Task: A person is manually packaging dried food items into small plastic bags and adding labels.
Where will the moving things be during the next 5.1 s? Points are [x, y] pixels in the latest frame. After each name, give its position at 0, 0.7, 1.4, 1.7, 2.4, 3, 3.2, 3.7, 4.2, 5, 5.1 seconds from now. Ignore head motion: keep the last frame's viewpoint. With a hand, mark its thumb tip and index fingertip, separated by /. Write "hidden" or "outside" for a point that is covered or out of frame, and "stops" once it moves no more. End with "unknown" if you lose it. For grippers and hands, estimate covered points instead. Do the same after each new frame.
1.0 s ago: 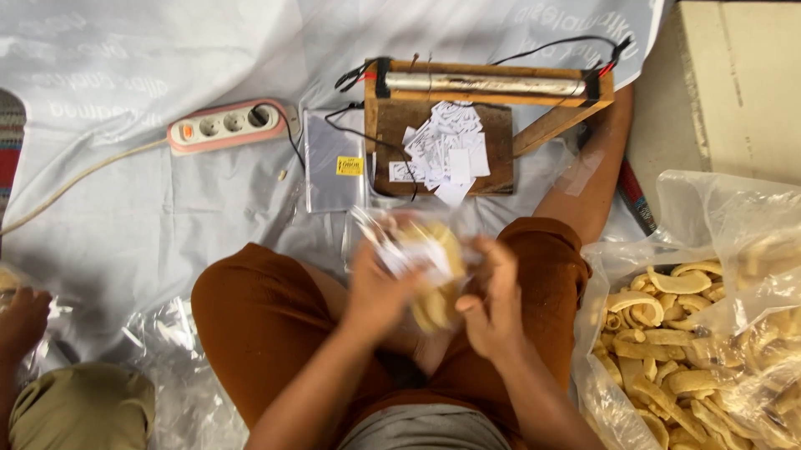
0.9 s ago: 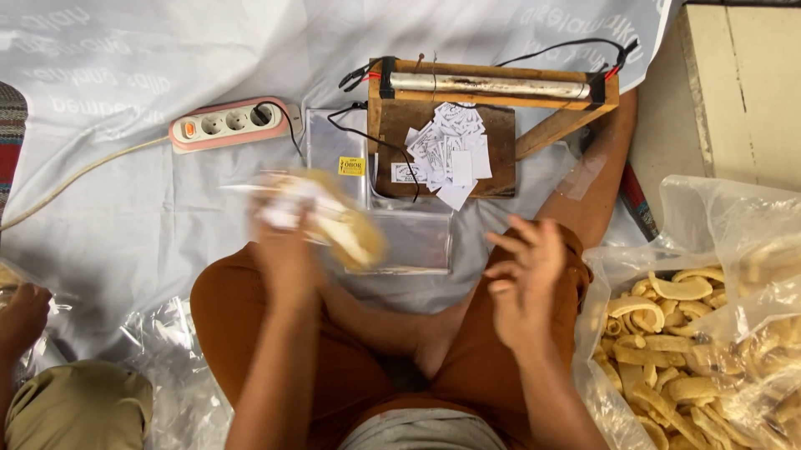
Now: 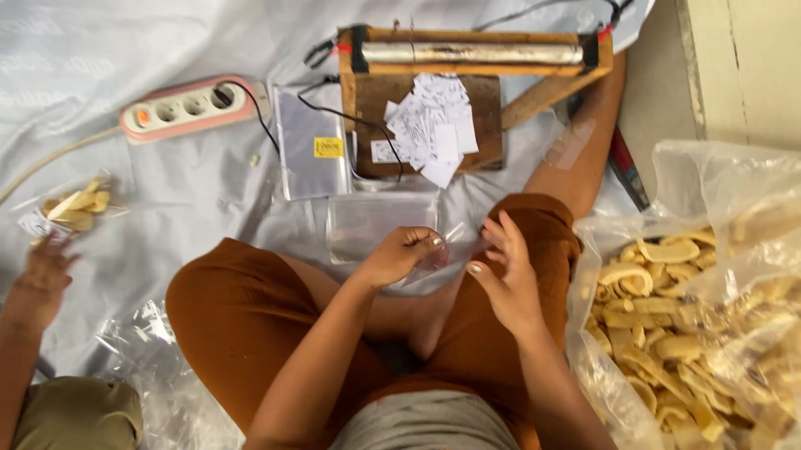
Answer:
small clear plastic bag: [434, 252] [381, 220] [429, 258] [418, 257] [436, 260] [426, 293] [432, 294] [520, 299] [508, 297] [468, 286] [464, 294]
curled yellow cracker: hidden hidden hidden hidden [538, 244] [450, 257] [454, 260] [530, 294] [516, 290] [485, 303] [482, 304]
left hand: [440, 238]/[446, 249] [315, 184]/[326, 197] [431, 265]/[439, 250] [411, 255]/[410, 255] [423, 254]/[425, 257] [436, 277]/[435, 279] [439, 282]/[438, 285] [516, 318]/[512, 321] [502, 315]/[503, 320] [476, 295]/[478, 298] [475, 295]/[477, 298]
right hand: [471, 263]/[505, 215] [436, 219]/[437, 190] [442, 259]/[449, 261] [550, 265]/[555, 231] [544, 240]/[555, 225] [456, 252]/[452, 243] [456, 265]/[454, 233] [566, 289]/[568, 266] [645, 247]/[651, 250] [469, 308]/[482, 300] [441, 328]/[468, 304]

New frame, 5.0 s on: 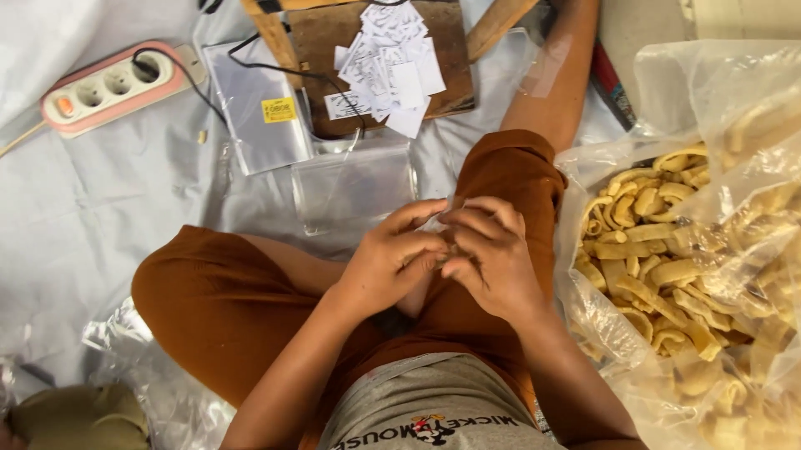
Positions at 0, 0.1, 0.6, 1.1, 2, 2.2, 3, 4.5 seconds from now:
small clear plastic bag: [434, 244] [432, 252] [452, 265] [436, 239] [443, 235] [440, 235] [455, 250] [337, 159]
curled yellow cracker: [462, 257] [458, 259] [440, 269] [431, 249] [429, 241] [429, 245] [456, 276] hidden
long yellow cracker strip: hidden hidden hidden hidden [454, 221] [450, 226] [447, 247] [336, 162]
left hand: [444, 252]/[446, 255] [441, 253]/[443, 255] [438, 303]/[464, 243] [428, 282]/[439, 218] [428, 278]/[436, 216] [427, 274]/[436, 216] [448, 292]/[470, 230] [348, 184]/[336, 150]
right hand: [434, 268]/[454, 255] [412, 291]/[440, 262] [626, 202]/[613, 189] [633, 232]/[622, 224] [479, 182]/[474, 167] [464, 200]/[464, 186] [608, 237]/[636, 217] [393, 99]/[396, 71]

